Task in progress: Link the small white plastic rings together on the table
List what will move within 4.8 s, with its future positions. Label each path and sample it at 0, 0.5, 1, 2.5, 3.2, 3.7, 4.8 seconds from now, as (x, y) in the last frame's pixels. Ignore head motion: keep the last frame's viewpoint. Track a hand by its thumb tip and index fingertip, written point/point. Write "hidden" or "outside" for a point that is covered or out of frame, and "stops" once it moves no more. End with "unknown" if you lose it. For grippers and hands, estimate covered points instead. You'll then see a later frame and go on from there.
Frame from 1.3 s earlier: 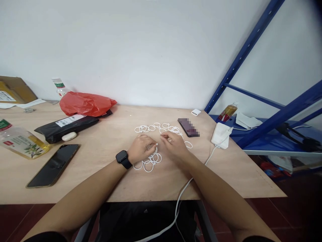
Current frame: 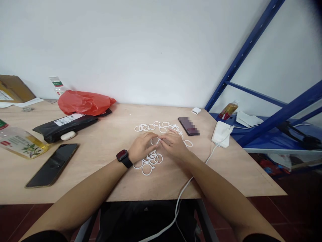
white plastic ring: (155, 141) (155, 142) (155, 150) hidden hidden hidden hidden
white plastic ring: hidden hidden (177, 134) (153, 143) (155, 144) (155, 144) (158, 149)
left hand: (158, 145)/(159, 136) (159, 145)/(159, 138) (158, 152)/(161, 147) (158, 145)/(159, 136) (156, 143)/(160, 140) (157, 142)/(157, 141) (157, 149)/(158, 149)
right hand: (161, 140)/(158, 140) (161, 139)/(157, 139) (181, 134)/(178, 134) (158, 141)/(155, 141) (158, 142)/(154, 141) (158, 141)/(156, 142) (179, 132)/(175, 131)

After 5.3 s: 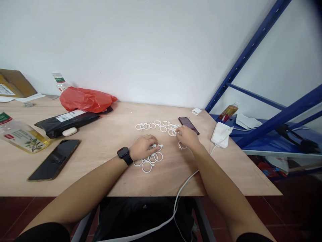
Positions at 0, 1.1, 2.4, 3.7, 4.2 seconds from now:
white plastic ring: (173, 132) (158, 144) hidden hidden hidden
white plastic ring: hidden hidden (174, 134) (158, 143) (157, 144)
left hand: (160, 148)/(160, 146) (158, 140)/(159, 141) (155, 144)/(155, 144) (158, 140)/(160, 141) (157, 140)/(156, 143)
right hand: (179, 133)/(176, 132) (158, 138)/(159, 140) (178, 136)/(175, 137) (159, 139)/(158, 139) (160, 138)/(159, 138)

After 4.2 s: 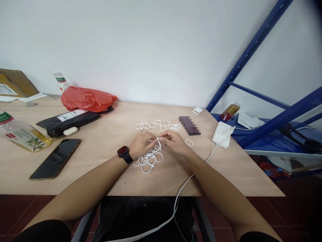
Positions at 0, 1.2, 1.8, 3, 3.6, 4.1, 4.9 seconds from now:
white plastic ring: (189, 143) (157, 143) (157, 141) (157, 144) (153, 142) hidden hidden
white plastic ring: hidden hidden hidden hidden (167, 140) (164, 140) (158, 143)
right hand: (160, 137)/(160, 138) (160, 139)/(161, 141) (161, 137)/(159, 137) (160, 140)/(159, 141) (168, 137)/(162, 136) (164, 140)/(161, 140) (159, 140)/(158, 140)

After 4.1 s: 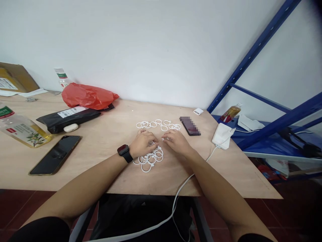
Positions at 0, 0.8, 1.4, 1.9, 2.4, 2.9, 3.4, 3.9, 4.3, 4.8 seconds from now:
white plastic ring: (165, 139) (159, 142) (159, 142) (166, 146) stops
white plastic ring: (177, 127) (177, 127) (177, 127) (177, 127) (170, 132) (165, 133) (158, 140) (159, 141) (159, 140) (167, 141)
left hand: (158, 144)/(157, 144) (159, 141)/(158, 141) (158, 139)/(157, 140) (158, 140)/(158, 141) (158, 142)/(158, 142) (158, 140)/(159, 137) (158, 137)/(157, 138) stops
right hand: (164, 140)/(161, 139) (159, 140)/(158, 139) (161, 137)/(160, 134) (174, 133)/(174, 125) (170, 134)/(169, 124) (164, 134)/(163, 130) (159, 140)/(157, 136) (160, 139)/(157, 139) (162, 138)/(158, 138) (173, 132)/(168, 131)

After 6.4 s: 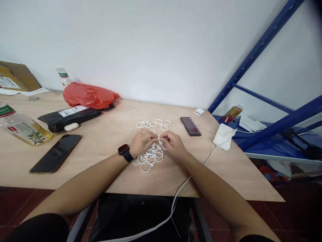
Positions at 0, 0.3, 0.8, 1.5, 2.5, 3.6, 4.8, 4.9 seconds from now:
white plastic ring: (152, 132) (152, 132) (152, 133) (157, 133) (158, 140) (160, 139) hidden hidden
white plastic ring: (164, 128) (164, 128) (164, 128) (164, 128) (164, 128) (164, 130) (164, 138) (164, 137)
left hand: (159, 139)/(158, 140) (159, 138)/(158, 140) (155, 134)/(155, 136) (154, 134)/(156, 130) (159, 139)/(158, 138) (158, 140)/(158, 141) (158, 140)/(158, 138) (158, 139)/(158, 136)
right hand: (161, 138)/(160, 139) (162, 136)/(160, 137) (161, 142)/(150, 137) (161, 137)/(158, 140) (160, 138)/(159, 139) (164, 135)/(163, 131) (162, 140)/(162, 134) (162, 139)/(162, 131)

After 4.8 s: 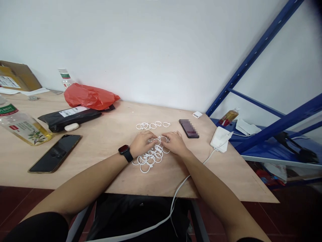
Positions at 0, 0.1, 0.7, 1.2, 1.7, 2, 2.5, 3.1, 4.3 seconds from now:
white plastic ring: (166, 124) (166, 124) (166, 124) (166, 124) (166, 124) (166, 125) (163, 126) (159, 137) hidden
left hand: (158, 141)/(157, 140) (158, 140)/(157, 137) (157, 138)/(158, 139) (157, 138)/(157, 139) (158, 142)/(157, 138) (158, 144)/(157, 142) (158, 141)/(157, 133) (158, 139)/(159, 140) (142, 130)/(144, 124)
right hand: (162, 142)/(161, 136) (162, 140)/(161, 133) (160, 142)/(157, 136) (159, 143)/(157, 138) (159, 140)/(160, 134) (169, 127)/(167, 124) (168, 128)/(167, 128) (158, 141)/(160, 139) (162, 141)/(160, 141)

